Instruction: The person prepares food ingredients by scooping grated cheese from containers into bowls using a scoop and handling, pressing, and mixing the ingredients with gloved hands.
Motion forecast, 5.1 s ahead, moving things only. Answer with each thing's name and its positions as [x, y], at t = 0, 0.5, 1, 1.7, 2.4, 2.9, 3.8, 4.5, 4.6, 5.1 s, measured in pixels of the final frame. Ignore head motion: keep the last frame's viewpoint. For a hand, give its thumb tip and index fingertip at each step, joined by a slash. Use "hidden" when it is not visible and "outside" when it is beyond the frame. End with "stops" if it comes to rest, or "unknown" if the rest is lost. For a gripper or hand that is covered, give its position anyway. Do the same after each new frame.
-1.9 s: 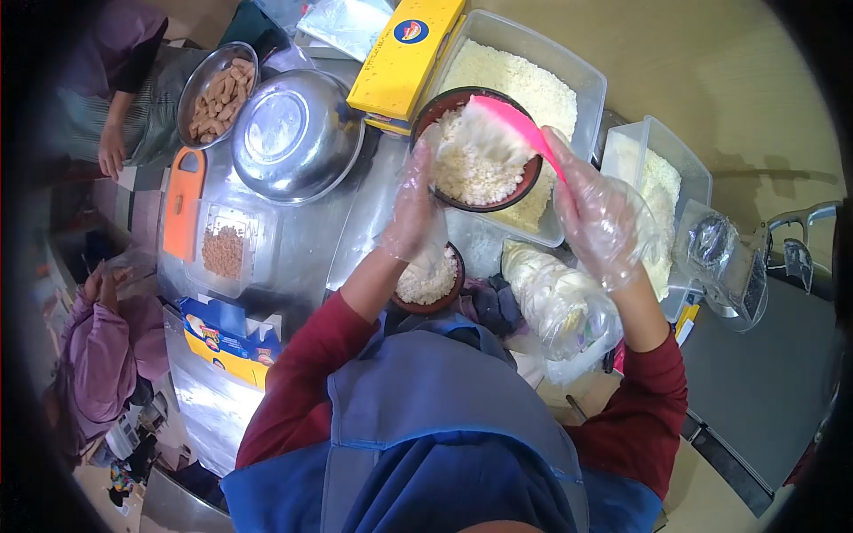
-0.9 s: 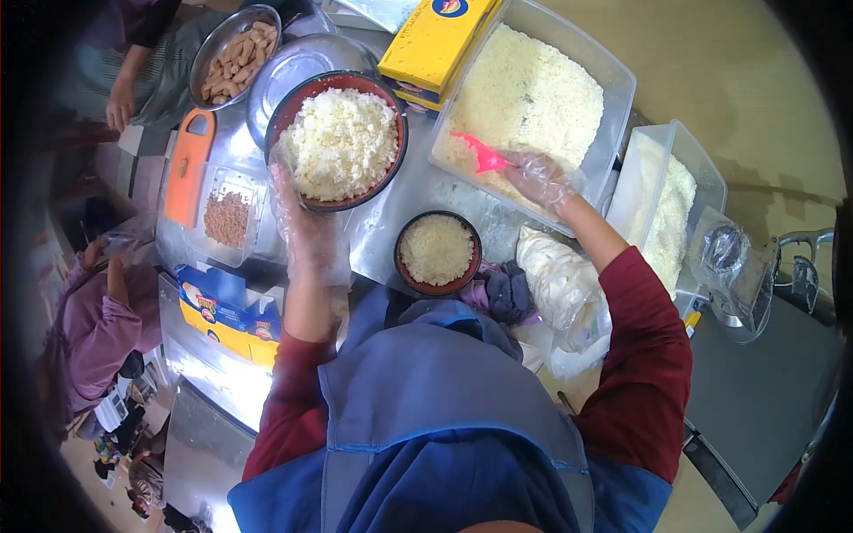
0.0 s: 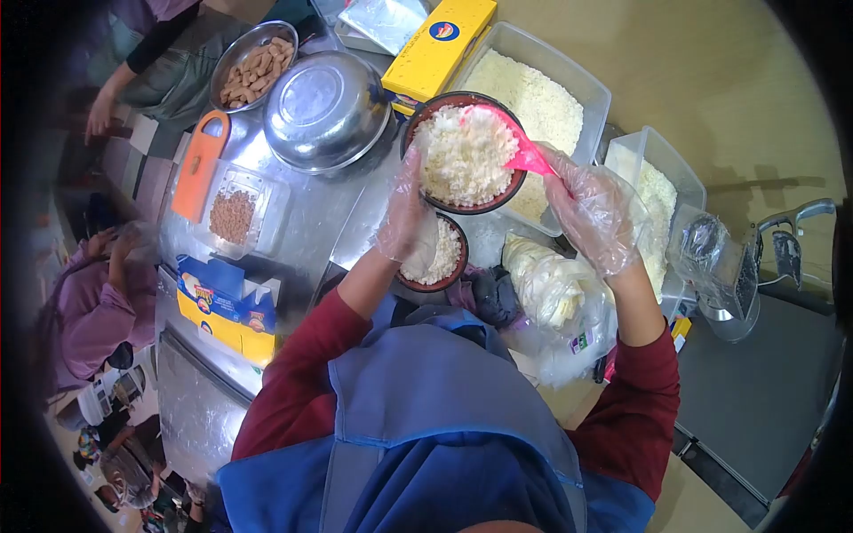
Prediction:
black and red bowl of grated cheese: [465, 152] [447, 181] [436, 205] [350, 215] [350, 229] [336, 220] [301, 232] stops
black and red bowl of grated cheese: [431, 252] [431, 252] [431, 252] [431, 252] [431, 252] [431, 252] [409, 238] [388, 220] stops
pink plastic scoop: [517, 147] [514, 151] [500, 155] [524, 138] [529, 168] stops
left hand: [411, 149]/[427, 140] [390, 181]/[415, 163] [380, 199]/[409, 178] [317, 225]/[341, 204] [322, 234]/[323, 244] [312, 232]/[322, 241] [248, 299]/[268, 285] [268, 336]/[235, 321] [258, 337]/[236, 317] [310, 313]/[267, 299]
right hand: [554, 180]/[543, 151] [561, 187]/[549, 157] [555, 189]/[540, 168] [557, 165]/[551, 153] [556, 228]/[547, 189] [563, 327]/[553, 291] [433, 251]/[448, 210] [415, 243]/[438, 204] [420, 254]/[442, 212] [459, 312]/[466, 270]

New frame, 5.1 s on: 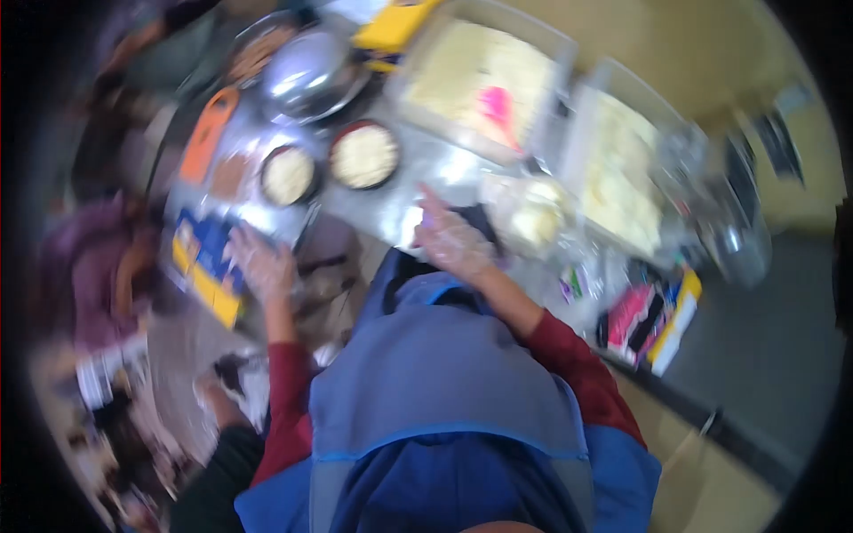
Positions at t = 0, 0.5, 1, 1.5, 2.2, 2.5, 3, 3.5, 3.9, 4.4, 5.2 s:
left hand: [281, 242]/[242, 222] [371, 185]/[356, 138] [395, 206]/[390, 164] [510, 241]/[493, 201] [522, 212]/[517, 174] [491, 180]/[487, 144] [448, 158]/[445, 131] [491, 181]/[491, 149] [488, 185]/[483, 152] [472, 184]/[467, 156] [487, 183]/[482, 153]
right hand: [422, 233]/[427, 189] [524, 281]/[519, 252] [600, 201]/[605, 188] [625, 195]/[623, 186] [623, 202]/[623, 176] [606, 108]/[609, 91] [603, 157]/[604, 150] [640, 181]/[638, 168] [632, 186]/[628, 170] [603, 156]/[598, 144] [620, 153]/[633, 151]

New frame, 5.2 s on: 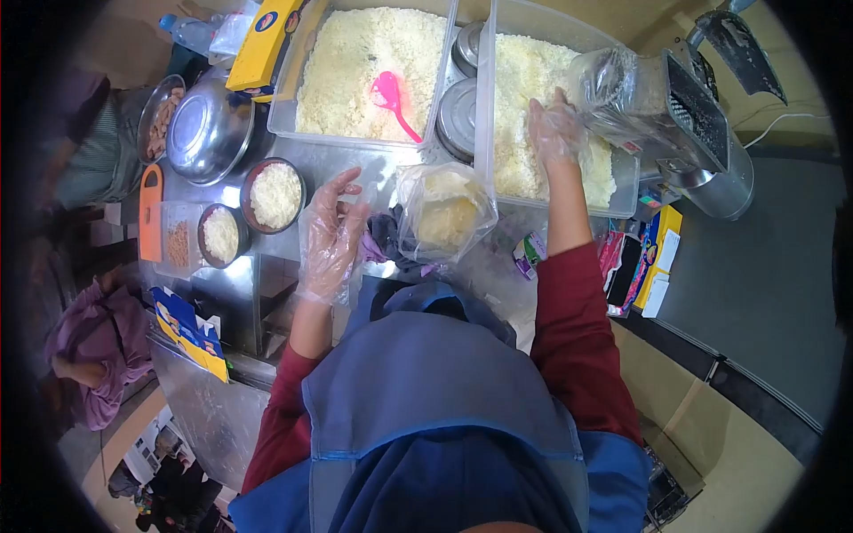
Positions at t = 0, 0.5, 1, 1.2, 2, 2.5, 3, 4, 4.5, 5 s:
pink plastic scoop: [391, 96] [391, 96] [391, 96] [391, 96] [384, 90] [400, 83] [536, 142] [577, 119] [566, 80] [593, 148]
left hand: [366, 205]/[355, 172] [362, 211]/[353, 180] [414, 234]/[410, 196] [418, 227]/[416, 191] [334, 219]/[326, 192] [362, 97]/[362, 78] [377, 94]/[375, 79] [371, 91]/[373, 81] stops
right hand: [539, 101]/[557, 93] [534, 98]/[540, 93] [505, 187]/[497, 175] [462, 225]/[446, 220] [401, 111]/[405, 108] [432, 120]/[433, 107] [576, 172]/[590, 165] [570, 139]/[577, 139] [564, 106]/[568, 102] [583, 160]/[588, 168]

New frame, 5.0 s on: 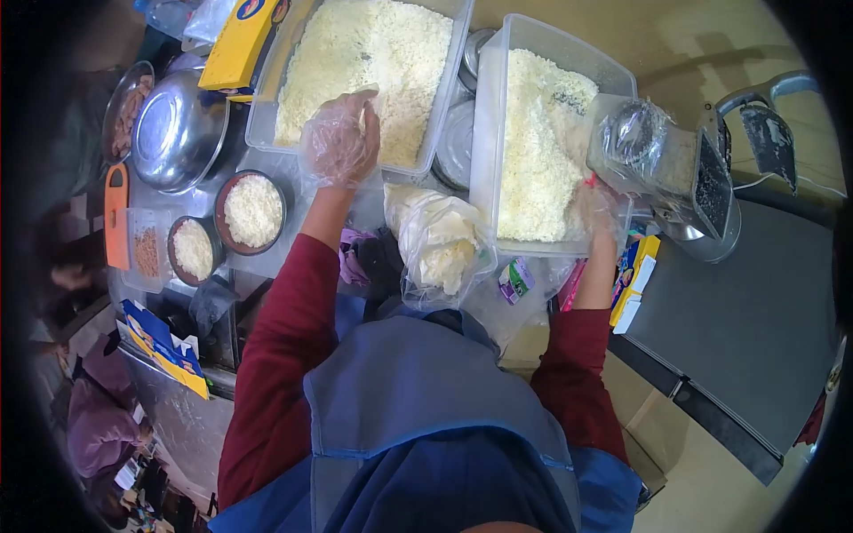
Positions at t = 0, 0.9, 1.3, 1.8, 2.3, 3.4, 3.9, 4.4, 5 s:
pink plastic scoop: [589, 180] [600, 203] [573, 183] [549, 194] [577, 193] [576, 216] [593, 233] [600, 207] [569, 206]
right hand: [578, 192]/[581, 199] [595, 221]/[606, 222] [552, 215]/[561, 195] [560, 218]/[564, 192] [579, 210]/[582, 192] [595, 238]/[596, 222] [614, 240]/[619, 231] [612, 220]/[607, 213] [578, 207]/[577, 198]

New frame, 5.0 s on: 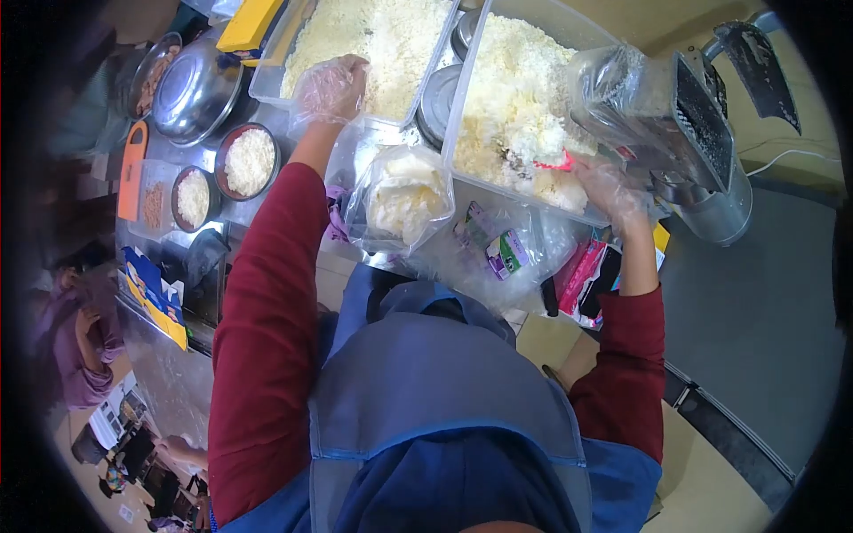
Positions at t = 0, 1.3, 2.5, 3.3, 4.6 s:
pink plastic scoop: [556, 163] [529, 150] [545, 178] [576, 186] [576, 186]
right hand: [568, 167]/[569, 163] [557, 172]/[562, 166] [556, 183]/[555, 184] [483, 114]/[479, 92] [484, 175]/[478, 145]

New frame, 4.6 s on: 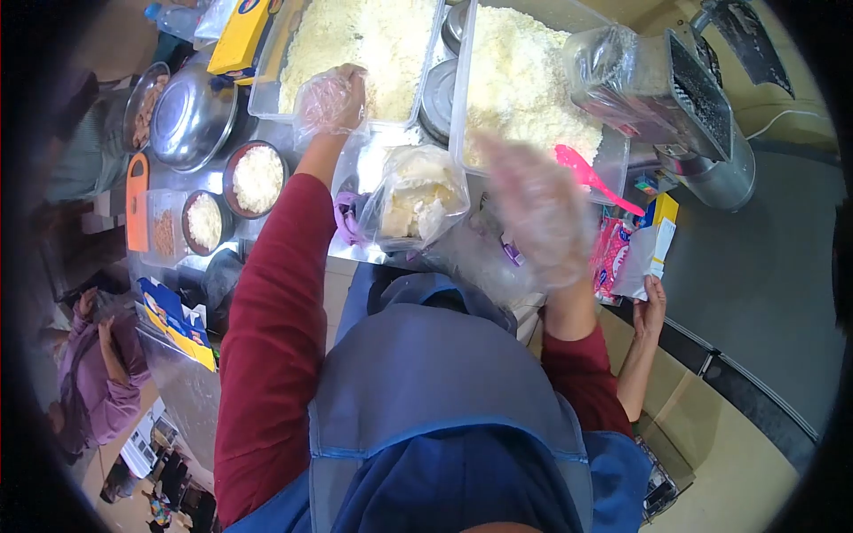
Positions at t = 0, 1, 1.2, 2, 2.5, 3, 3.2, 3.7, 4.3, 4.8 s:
pink plastic scoop: [580, 168] [567, 129] [581, 129] [577, 161] [563, 130] [560, 126] [555, 131] [548, 162] [549, 121] [525, 121]
right hand: [496, 169]/[487, 140] [579, 150]/[584, 150] [617, 154]/[625, 148] [601, 164]/[607, 149] [569, 144]/[573, 139] [588, 142]/[584, 142] [584, 155]/[578, 135] [547, 165]/[545, 166] [565, 139]/[565, 131] [542, 135]/[542, 130]

